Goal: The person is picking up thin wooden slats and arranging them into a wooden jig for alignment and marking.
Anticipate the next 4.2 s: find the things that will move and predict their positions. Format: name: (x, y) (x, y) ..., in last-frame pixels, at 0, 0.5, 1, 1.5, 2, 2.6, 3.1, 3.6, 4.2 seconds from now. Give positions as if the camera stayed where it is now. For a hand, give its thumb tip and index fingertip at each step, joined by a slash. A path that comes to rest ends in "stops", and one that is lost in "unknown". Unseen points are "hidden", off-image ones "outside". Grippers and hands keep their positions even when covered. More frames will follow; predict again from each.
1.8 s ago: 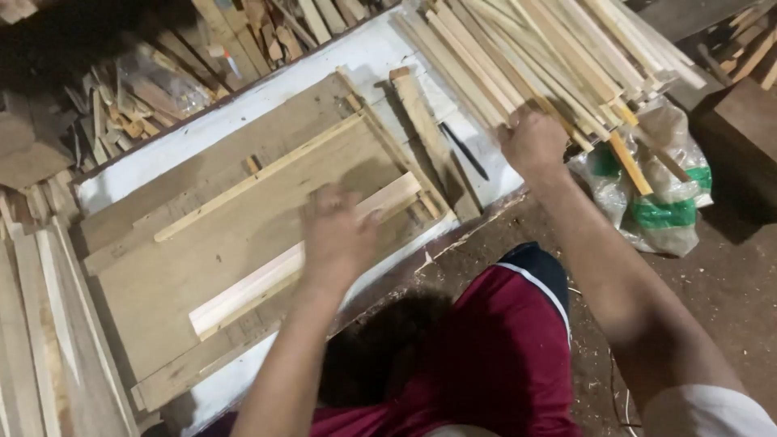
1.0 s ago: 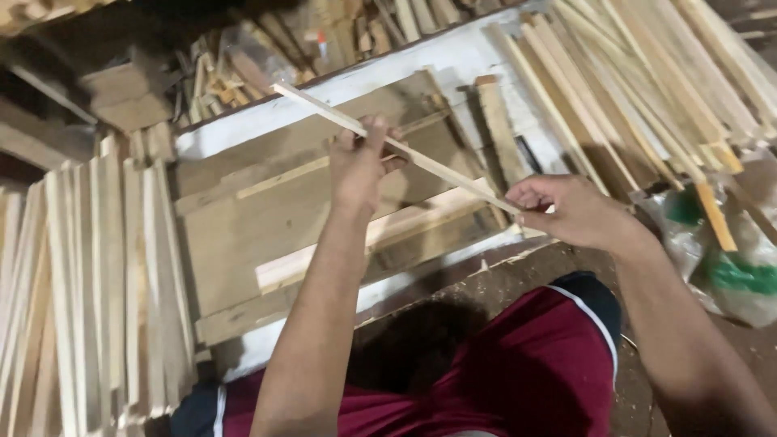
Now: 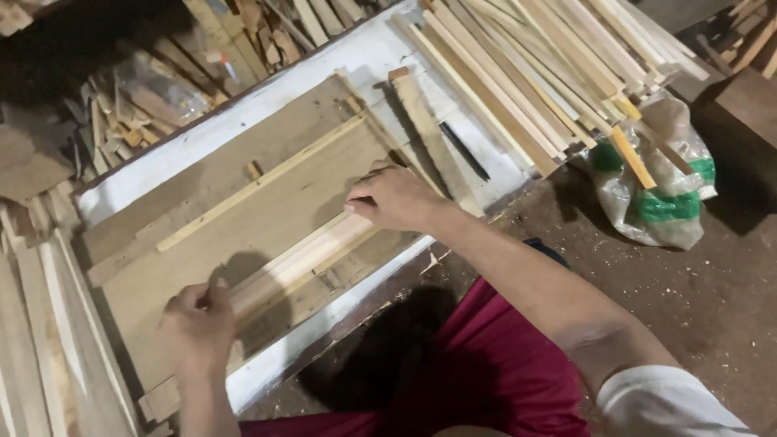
left hand: (215, 284)/(214, 293) (293, 250)/(274, 250) (305, 247)/(288, 246) (301, 248)/(286, 243) (303, 250)/(287, 244) (300, 251)/(285, 245) (300, 251)/(283, 247) stops
right hand: (352, 209)/(355, 209) (558, 52)/(634, 6) (562, 82)/(632, 25) (565, 72)/(585, 64) (486, 141)/(501, 111) (533, 92)/(589, 70) (529, 104)/(572, 53) (550, 61)/(548, 59) (575, 61)/(586, 64)

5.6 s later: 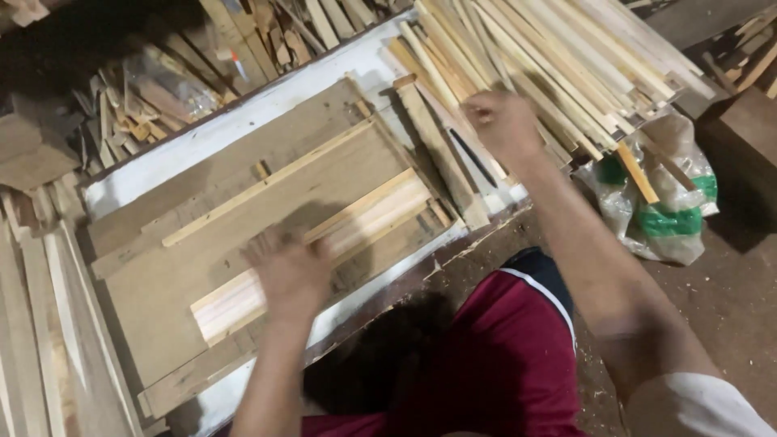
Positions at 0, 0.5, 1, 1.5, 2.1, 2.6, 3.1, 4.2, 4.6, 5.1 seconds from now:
pale thin wooden slat: hidden (486, 55) (296, 208) (292, 241) (305, 233) stops
pale thin wooden slat: hidden hidden hidden hidden (489, 43) (493, 42) (360, 111) (301, 227) stops
pale thin wooden slat: hidden hidden hidden hidden hidden hidden hidden hidden (503, 89) (431, 77)
left hand: (333, 236)/(305, 239) (455, 163)/(437, 138) (234, 236)/(235, 225) (205, 293)/(199, 294) (419, 190)/(392, 167) (454, 181)/(436, 167) (377, 161)/(355, 115) (270, 261)/(252, 256) (418, 182)/(399, 166) (391, 146)/(366, 96)
right hand: (468, 113)/(465, 113) (535, 118)/(533, 110) (379, 178)/(376, 168) (355, 198)/(360, 195) (510, 115)/(525, 114) (511, 110)/(517, 113) (461, 138)/(455, 128) (418, 142)/(412, 137) (539, 152)/(546, 153) (543, 144)/(538, 136)

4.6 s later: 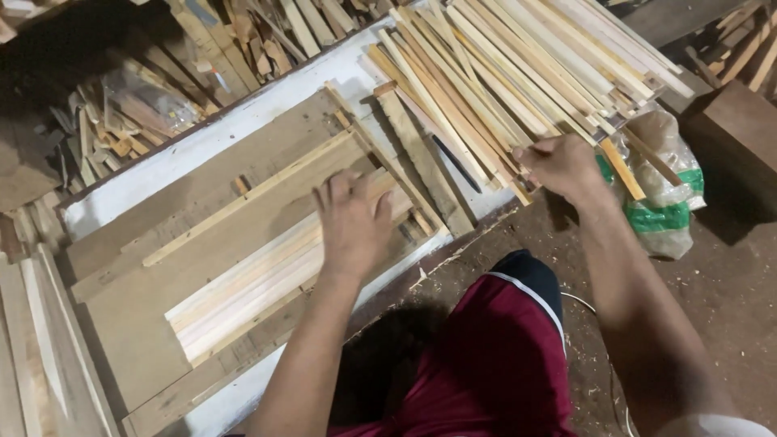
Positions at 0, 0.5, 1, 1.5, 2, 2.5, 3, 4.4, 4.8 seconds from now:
pale thin wooden slat: (474, 97) (396, 92) (263, 231) (275, 244) stops
yellowish thin wooden slat: hidden hidden hidden hidden hidden (473, 76) (332, 137) (270, 236) (270, 236)
left hand: (392, 196)/(373, 180) (360, 162)/(328, 115) (259, 246)/(254, 231) (168, 317)/(160, 310) (200, 297)/(184, 292) (394, 187)/(380, 168) (296, 176)/(270, 123) (266, 236)/(263, 237) (416, 180)/(403, 165)
right hand: (516, 158)/(523, 158) (514, 152)/(510, 144) (334, 205)/(330, 193) (295, 224)/(300, 222) (335, 192)/(327, 193) (505, 125)/(507, 120) (436, 146)/(430, 137) (455, 107)/(449, 106) (492, 123)/(495, 124)

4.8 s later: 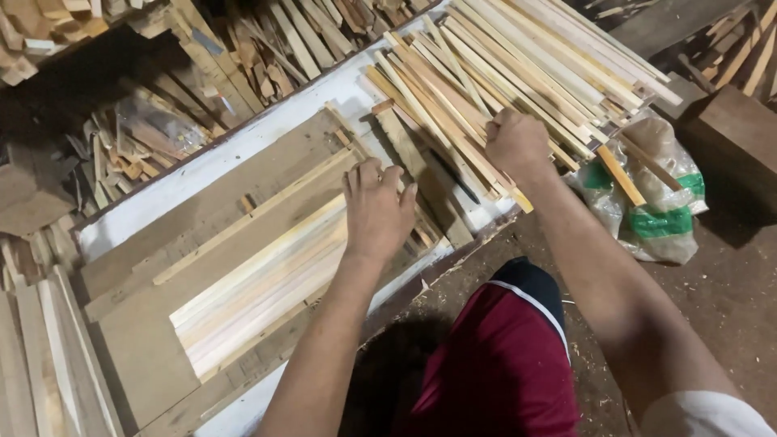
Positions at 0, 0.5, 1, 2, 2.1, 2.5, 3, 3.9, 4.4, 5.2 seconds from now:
pinkish thin wooden slat: (459, 87) (291, 183) (256, 245) (266, 245) stops
pale thin wooden slat: hidden hidden hidden hidden hidden (473, 81) (313, 190) (275, 239) (262, 239) (262, 239)
left hand: (415, 191)/(401, 177) (263, 215)/(225, 166) (164, 310)/(156, 306) (319, 219)/(306, 208) (353, 201)/(339, 187) (406, 177)/(396, 157) (265, 212)/(255, 189) (197, 296)/(192, 288) (356, 200)/(345, 185) (405, 186)/(399, 173)
right hand: (490, 133)/(494, 134) (374, 184)/(366, 174) (273, 235)/(275, 229) (492, 132)/(494, 125) (494, 139)/(500, 131) (506, 139)/(504, 133) (395, 192)/(390, 177) (315, 204)/(320, 203) (515, 130)/(515, 120) (519, 136)/(526, 128)

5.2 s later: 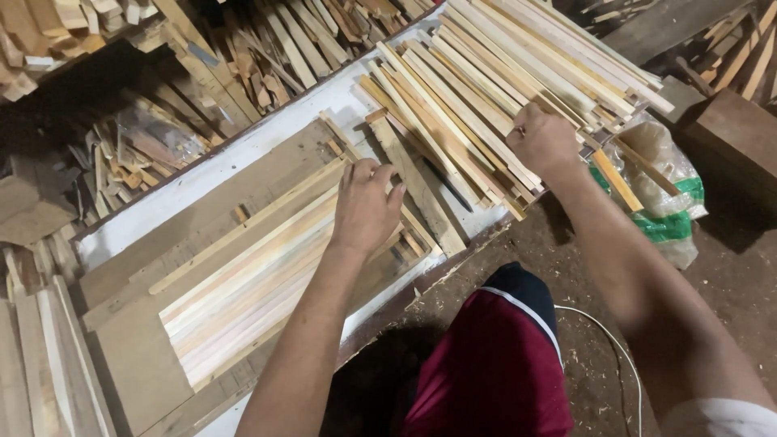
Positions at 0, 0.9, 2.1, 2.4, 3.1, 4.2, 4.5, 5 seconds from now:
pale thin wooden slat: (486, 73) (237, 235) (258, 239) stops
pale thin wooden slat: hidden hidden (501, 74) (490, 76) (240, 232) (256, 234) stops
orange thin wooden slat: hidden hidden hidden hidden hidden hidden (437, 111) (378, 126)
left hand: (400, 188)/(394, 175) (172, 292)/(166, 280) (430, 181)/(420, 167) (436, 173)/(428, 152) (171, 282)/(158, 263) (288, 228)/(275, 214) (346, 201)/(330, 183) (361, 180)/(336, 139)
right hand: (516, 138)/(523, 130) (306, 196)/(314, 195) (532, 132)/(536, 132) (527, 124)/(533, 124) (308, 202)/(302, 190) (446, 146)/(454, 131) (470, 150)/(471, 148) (438, 153)/(435, 142)

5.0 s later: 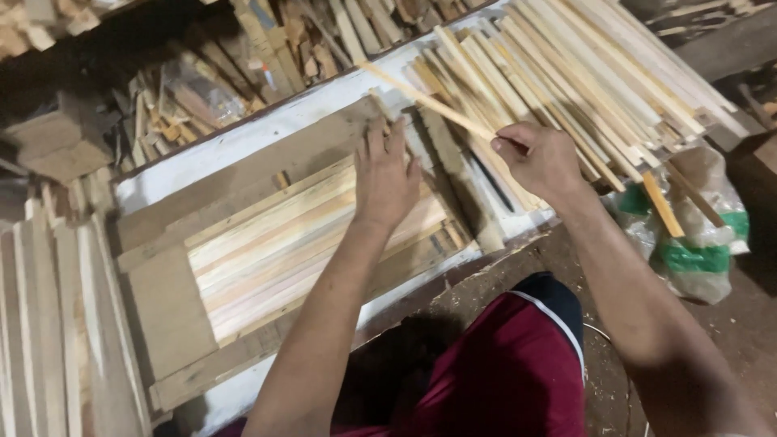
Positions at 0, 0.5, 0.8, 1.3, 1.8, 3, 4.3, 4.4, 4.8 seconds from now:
orange thin wooden slat: (443, 110) (288, 178) (283, 190) (284, 192) (291, 200) (304, 188) stops
flat wooden straightedge with end block: (460, 174) (460, 174) (460, 174) (460, 174) (460, 174) (460, 174) (332, 209) (300, 236) (285, 259)
black pen: (492, 183) (492, 183) (492, 183) (492, 183) (492, 183) (495, 171) (375, 234) (330, 245) (339, 335)
left hand: (419, 163)/(402, 117) (201, 225)/(184, 207) (195, 238)/(186, 227) (191, 242)/(186, 232) (200, 246)/(197, 238) (259, 240)/(213, 234) (270, 211)/(259, 195) (254, 209)/(247, 194) (271, 216)/(251, 195)
right hand: (501, 148)/(499, 136) (325, 170)/(319, 161) (309, 178)/(312, 174) (319, 178)/(318, 173) (323, 187)/(321, 181) (502, 175)/(506, 178) (339, 233)/(361, 246) (310, 259)/(333, 271) (315, 350)/(343, 371)

